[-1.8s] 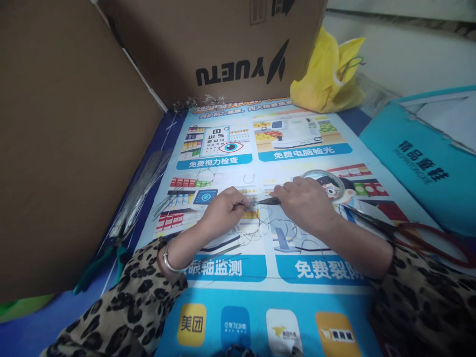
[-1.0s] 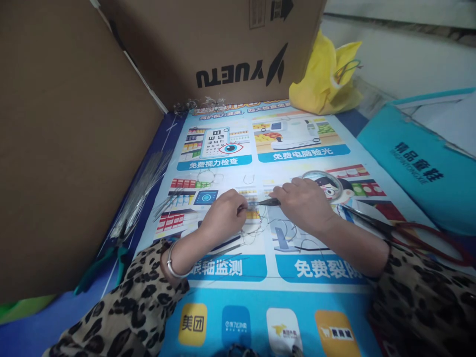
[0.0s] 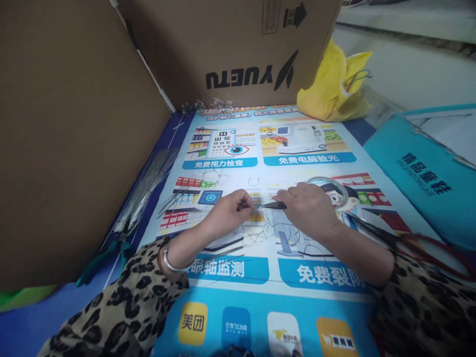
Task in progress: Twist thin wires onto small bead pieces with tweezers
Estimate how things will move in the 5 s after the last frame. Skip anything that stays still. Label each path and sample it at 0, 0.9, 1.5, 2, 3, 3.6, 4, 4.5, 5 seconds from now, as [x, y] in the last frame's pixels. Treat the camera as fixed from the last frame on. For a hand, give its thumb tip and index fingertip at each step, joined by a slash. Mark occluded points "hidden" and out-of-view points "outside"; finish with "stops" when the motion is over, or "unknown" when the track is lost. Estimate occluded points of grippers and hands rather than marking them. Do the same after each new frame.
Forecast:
right hand: [279, 196]/[283, 200] [281, 196]/[283, 199] [277, 194]/[283, 195] [276, 196]/[280, 190] [276, 195]/[283, 198] stops

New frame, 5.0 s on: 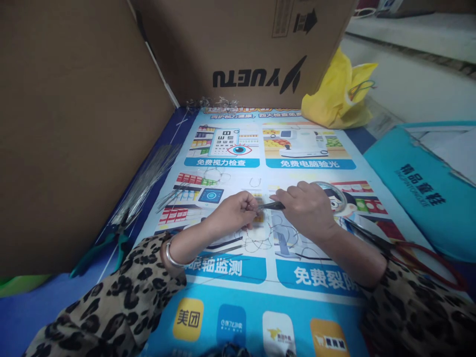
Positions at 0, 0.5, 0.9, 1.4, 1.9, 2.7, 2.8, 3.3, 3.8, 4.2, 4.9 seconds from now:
dark needle-nose pliers (tweezers): [275, 205] [275, 206] [276, 205] [276, 205] [276, 204] [272, 212] [272, 212] [271, 214] [269, 214] [269, 215] [271, 217]
right hand: [278, 196]/[282, 199] [278, 197]/[282, 202] [278, 197]/[284, 200] [275, 196]/[283, 202] [277, 198]/[282, 202] [286, 202]/[283, 204] [286, 202]/[285, 205] [286, 204]/[285, 207] [284, 203]/[282, 206] [282, 204]/[279, 206] [281, 205]/[281, 210]

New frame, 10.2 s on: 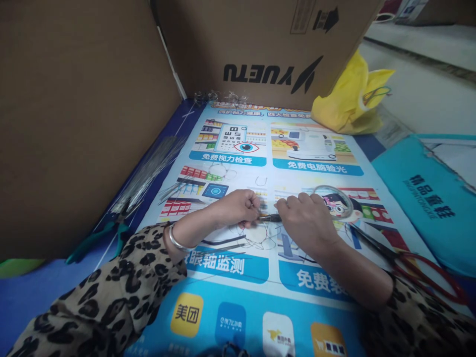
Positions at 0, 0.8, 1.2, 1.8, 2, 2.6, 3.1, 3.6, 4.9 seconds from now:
dark needle-nose pliers (tweezers): [274, 218] [279, 212] [283, 209] [284, 212] [282, 213] [284, 216] [287, 215] [286, 212] [284, 225]
looped thin wire piece: [260, 228] [259, 223] [259, 220] [261, 223] [260, 222] [260, 222] [261, 222] [267, 225] [270, 235]
left hand: [255, 219]/[259, 209] [258, 212]/[256, 204] [256, 212]/[256, 203] [253, 211]/[259, 209] [253, 210]/[258, 207] [256, 207]/[259, 204] [257, 204]/[261, 201] [270, 217]/[269, 207] [271, 218]/[270, 223]
right hand: [288, 206]/[286, 212] [293, 203]/[291, 208] [295, 202]/[292, 206] [298, 203]/[295, 208] [296, 209]/[293, 213] [299, 209]/[299, 214] [302, 210]/[303, 216] [304, 207]/[304, 213] [308, 221]/[306, 231]

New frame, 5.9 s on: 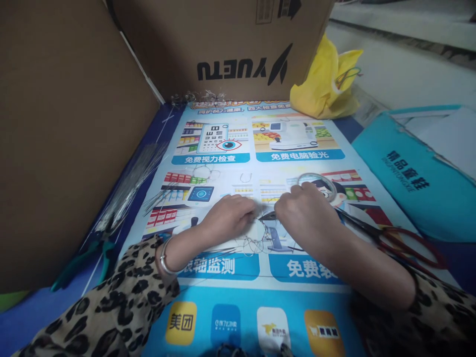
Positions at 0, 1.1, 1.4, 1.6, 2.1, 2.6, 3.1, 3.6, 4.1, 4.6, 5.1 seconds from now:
dark needle-nose pliers (tweezers): [271, 216] [269, 216] [271, 216] [276, 216] [277, 217] [275, 206] [270, 210] [272, 202] [270, 200] [268, 204] [266, 206]
left hand: [248, 214]/[253, 220] [254, 216]/[253, 220] [255, 217]/[255, 221] [254, 218]/[255, 221] [251, 216]/[254, 219] [251, 218]/[255, 219] [250, 216]/[252, 216] [251, 210]/[255, 212] [250, 208]/[253, 210] [251, 212]/[253, 214] [248, 211]/[255, 209]
right hand: [292, 209]/[292, 217] [288, 208]/[289, 217] [292, 209]/[293, 218] [296, 210]/[299, 217] [294, 211]/[297, 218] [278, 206]/[282, 209] [265, 214]/[277, 219] [266, 208]/[276, 215] [266, 211]/[261, 213] [266, 213]/[270, 216] [264, 213]/[270, 217]

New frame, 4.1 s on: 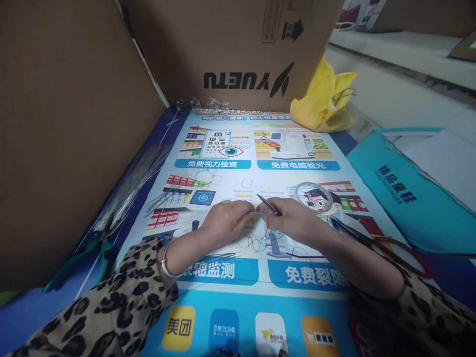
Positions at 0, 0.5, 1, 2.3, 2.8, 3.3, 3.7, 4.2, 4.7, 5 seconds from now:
dark needle-nose pliers (tweezers): [271, 206] [269, 210] [267, 212] [266, 213] [266, 214] [265, 214] [266, 215] [269, 212] [266, 216] [266, 218]
left hand: [251, 214]/[253, 215] [252, 218]/[254, 219] [249, 216]/[255, 215] [247, 221]/[253, 223] [248, 221]/[253, 223] [247, 220]/[250, 223] [244, 218]/[252, 220] [247, 217]/[252, 220] [245, 219]/[251, 220] [242, 217]/[250, 219]
right hand: [267, 217]/[262, 218] [266, 219]/[270, 222] [265, 219]/[270, 223] [270, 218]/[262, 221] [271, 218]/[261, 220] [271, 217]/[263, 217] [278, 212]/[278, 214] [272, 214]/[277, 212] [279, 214]/[279, 216] [282, 214]/[280, 219]

